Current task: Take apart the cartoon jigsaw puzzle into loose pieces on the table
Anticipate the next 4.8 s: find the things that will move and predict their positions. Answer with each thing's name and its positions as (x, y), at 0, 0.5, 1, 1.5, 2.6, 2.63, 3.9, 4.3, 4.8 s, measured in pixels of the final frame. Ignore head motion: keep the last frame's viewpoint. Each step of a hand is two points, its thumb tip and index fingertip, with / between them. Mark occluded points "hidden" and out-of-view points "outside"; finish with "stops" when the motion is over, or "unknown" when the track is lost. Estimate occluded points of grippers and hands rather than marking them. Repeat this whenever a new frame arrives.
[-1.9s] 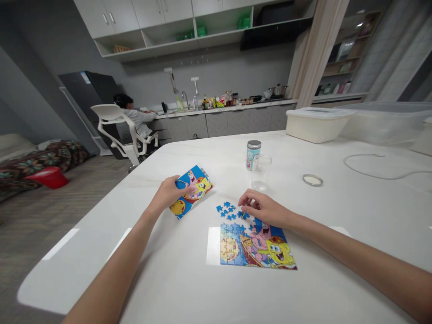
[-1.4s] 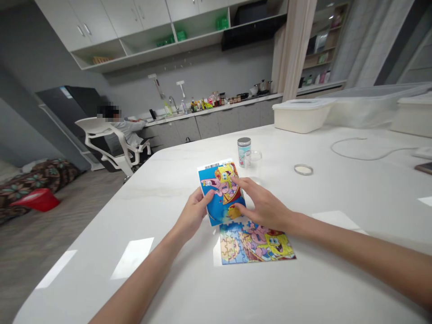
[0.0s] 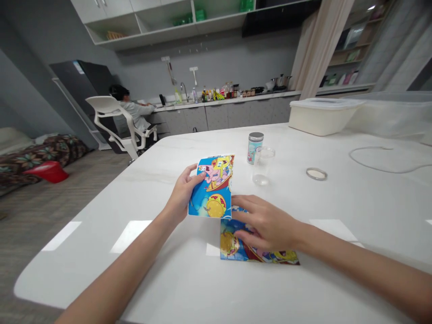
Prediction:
cartoon picture sheet: (212, 186) (216, 196) (207, 187) (225, 205) (216, 202) (216, 201) (198, 176) (210, 196) (207, 208)
cartoon jigsaw puzzle: (259, 239) (263, 228) (263, 222) (276, 213) stops
left hand: (209, 174)/(202, 167) (211, 180)/(207, 168) (198, 176)/(195, 171) (217, 188)/(211, 177) (194, 197)/(198, 206) (193, 196)/(198, 206) (183, 180)/(191, 167) (200, 197)/(212, 188) (213, 211)/(219, 209)
right hand: (235, 235)/(223, 220) (239, 249)/(220, 229) (241, 218)/(232, 211) (243, 214)/(234, 212) (238, 220)/(223, 186) (239, 218)/(223, 187) (233, 222)/(225, 204) (226, 221)/(219, 207) (237, 213)/(225, 198)

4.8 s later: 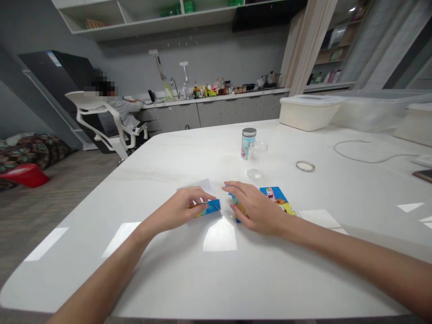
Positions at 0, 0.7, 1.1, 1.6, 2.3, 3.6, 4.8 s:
cartoon picture sheet: (205, 202) (205, 209) (210, 209) (213, 208) stops
left hand: (210, 204)/(216, 202) (210, 227)/(210, 225) (207, 228)/(209, 226) (213, 228)/(213, 226) (210, 221)/(204, 226) (207, 214)/(207, 221) (207, 219)/(198, 224)
right hand: (233, 205)/(222, 192) (225, 219)/(220, 220) (227, 219)/(221, 220) (225, 221)/(221, 220) (225, 219)/(223, 217) (225, 215)/(226, 218) (228, 220)/(234, 226)

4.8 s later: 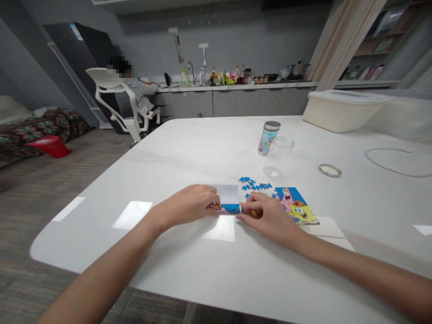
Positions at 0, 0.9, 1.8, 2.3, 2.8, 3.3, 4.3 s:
cartoon picture sheet: (227, 202) (228, 204) (225, 203) (223, 204) (223, 201) (234, 198) (277, 150)
left hand: (219, 211)/(209, 215) (222, 208)/(219, 215) (215, 203)/(212, 207) (214, 209)/(205, 210) (208, 204)/(210, 207) (219, 204)/(222, 201) (218, 201)/(220, 191)
right hand: (240, 215)/(245, 222) (238, 211)/(235, 212) (239, 206)/(232, 199) (239, 202)/(232, 197) (237, 206)/(231, 190) (241, 202)/(237, 191) (282, 146)/(272, 141)

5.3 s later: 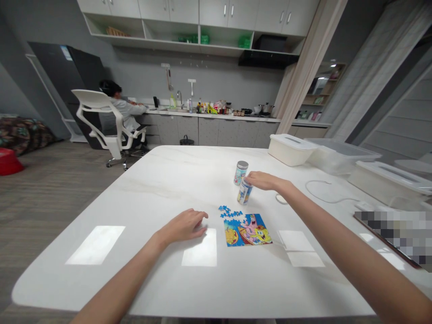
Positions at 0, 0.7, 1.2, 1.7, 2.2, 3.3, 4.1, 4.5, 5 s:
cartoon picture sheet: (244, 192) (246, 198) (245, 192) (235, 209) (235, 209) (241, 196) (252, 188) stops
clear plastic jar: (244, 192) (246, 198) (245, 192) (235, 209) (235, 209) (241, 195) (252, 187) stops
left hand: (204, 228)/(206, 222) (203, 225)/(206, 223) (208, 222)/(209, 216) (225, 218)/(230, 215) (224, 217)/(231, 215) (216, 206)/(220, 203) (215, 208)/(210, 208) (216, 211)/(211, 210) (215, 212)/(212, 210)
right hand: (245, 180)/(248, 186) (243, 191)/(245, 193) (249, 169)/(256, 187) (238, 192)/(241, 201) (241, 192)/(237, 200) (242, 198)/(244, 182) (259, 182)/(263, 173) (253, 181)/(252, 180) (253, 173)/(249, 169)

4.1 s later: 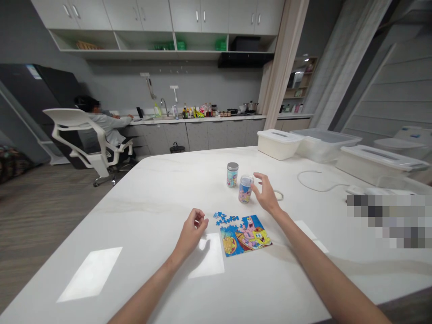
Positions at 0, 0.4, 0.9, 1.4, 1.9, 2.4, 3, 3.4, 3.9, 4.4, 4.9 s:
left hand: (208, 218)/(204, 218) (210, 221)/(205, 220) (209, 222)/(206, 221) (214, 231)/(221, 218) (215, 229)/(221, 221) (219, 236)/(226, 231) (218, 236)/(225, 232) (219, 237)/(226, 231) (221, 237)/(225, 234) (220, 236)/(224, 236) (217, 232)/(222, 235)
right hand: (251, 183)/(254, 173) (245, 182)/(245, 181) (244, 174)/(239, 170) (240, 216)/(232, 214) (237, 221)/(233, 221) (237, 226)/(230, 225) (233, 239)/(227, 229) (233, 241)/(229, 229) (234, 241)/(229, 231) (234, 242)/(231, 234) (234, 242)/(233, 239)

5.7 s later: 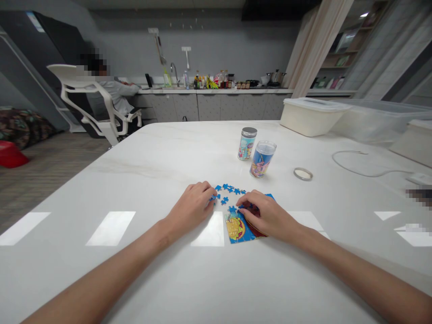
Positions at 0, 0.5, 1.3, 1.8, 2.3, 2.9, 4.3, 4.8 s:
left hand: (212, 200)/(216, 199) (215, 203)/(216, 208) (226, 213)/(230, 207) (232, 226)/(239, 223) (223, 203)/(225, 205) (216, 198)/(221, 197) (228, 220)/(235, 216) (228, 219)/(235, 218)

